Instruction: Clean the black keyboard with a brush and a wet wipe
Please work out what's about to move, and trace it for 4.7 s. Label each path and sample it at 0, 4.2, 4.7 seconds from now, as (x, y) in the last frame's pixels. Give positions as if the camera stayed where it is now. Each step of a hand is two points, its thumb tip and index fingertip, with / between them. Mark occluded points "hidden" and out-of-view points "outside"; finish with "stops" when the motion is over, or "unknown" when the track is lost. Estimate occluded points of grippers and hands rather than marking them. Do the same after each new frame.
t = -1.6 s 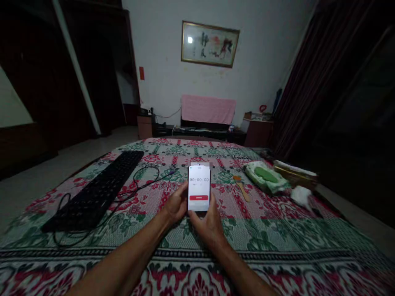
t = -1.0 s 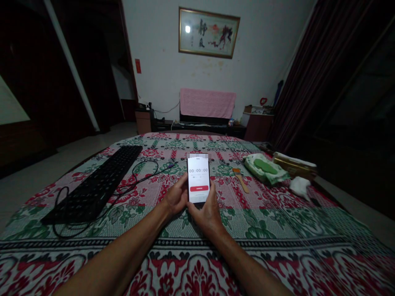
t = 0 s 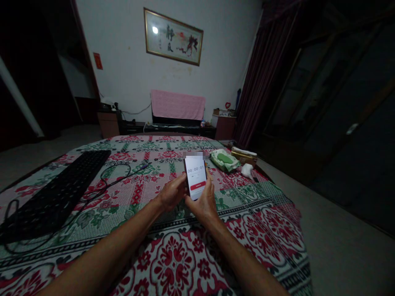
black wired keyboard: (62, 189) (62, 189) (73, 188)
left hand: (189, 174)/(199, 175) (118, 171)/(118, 165) unknown
right hand: (190, 195)/(206, 175) (174, 200)/(168, 200) (132, 185)/(130, 182)

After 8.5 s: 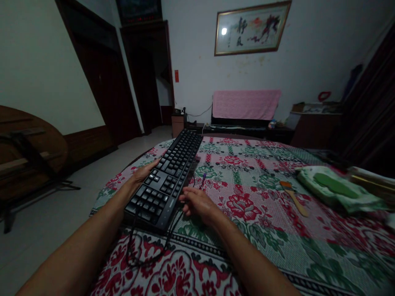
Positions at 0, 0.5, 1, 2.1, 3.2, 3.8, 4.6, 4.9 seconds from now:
black wired keyboard: (171, 173) (206, 180) (230, 198) (252, 185) (237, 211) (232, 210) (214, 188) (213, 179)
left hand: (161, 161)/(169, 166) (193, 164)/(200, 163) (220, 177)/(226, 176) (203, 180)/(211, 179) (223, 179)/(235, 190) (216, 171)/(228, 178) (189, 159)/(199, 159) (184, 162)/(194, 159)
right hand: (185, 192)/(182, 189) (236, 173)/(227, 172) (266, 186)/(258, 184) (287, 190)/(283, 184) (259, 186)/(253, 184) (248, 182)/(241, 182) (279, 187)/(278, 184) (276, 189)/(273, 188)

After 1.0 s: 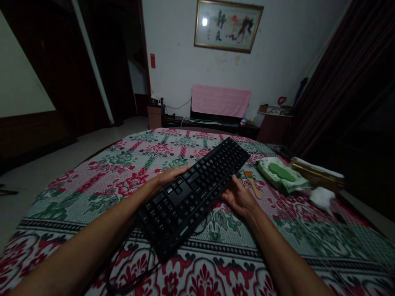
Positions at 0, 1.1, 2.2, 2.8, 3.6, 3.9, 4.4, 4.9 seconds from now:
black wired keyboard: (199, 189) (220, 175) (205, 201) (201, 200) (186, 181) (186, 172) (189, 168) (199, 170)
left hand: (190, 169)/(196, 168) (174, 173)/(182, 171) (193, 171)/(204, 181) (187, 164)/(199, 170) (160, 152)/(172, 152) (155, 155)/(167, 152) (158, 156)/(168, 153) (147, 153)/(159, 153)
right hand: (231, 175)/(225, 174) (248, 178)/(245, 173) (226, 176)/(221, 175) (217, 173)/(211, 173) (242, 176)/(241, 173) (240, 178)/(238, 178) (233, 178)/(227, 175) (247, 176)/(240, 172)

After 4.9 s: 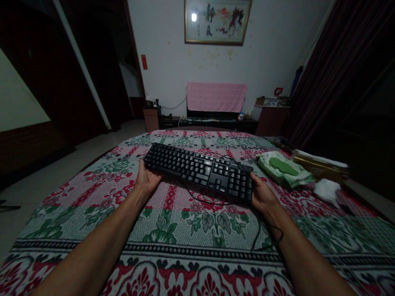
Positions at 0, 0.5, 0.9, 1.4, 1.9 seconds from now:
black wired keyboard: (197, 172) (200, 169) (204, 170) (213, 170) (210, 168)
left hand: (142, 159)/(156, 158) (137, 161)/(150, 159) (149, 160)/(151, 160) (158, 159)/(161, 163) (156, 161)/(158, 156)
right hand: (248, 174)/(240, 170) (256, 171)/(246, 168) (258, 172)/(255, 171) unknown

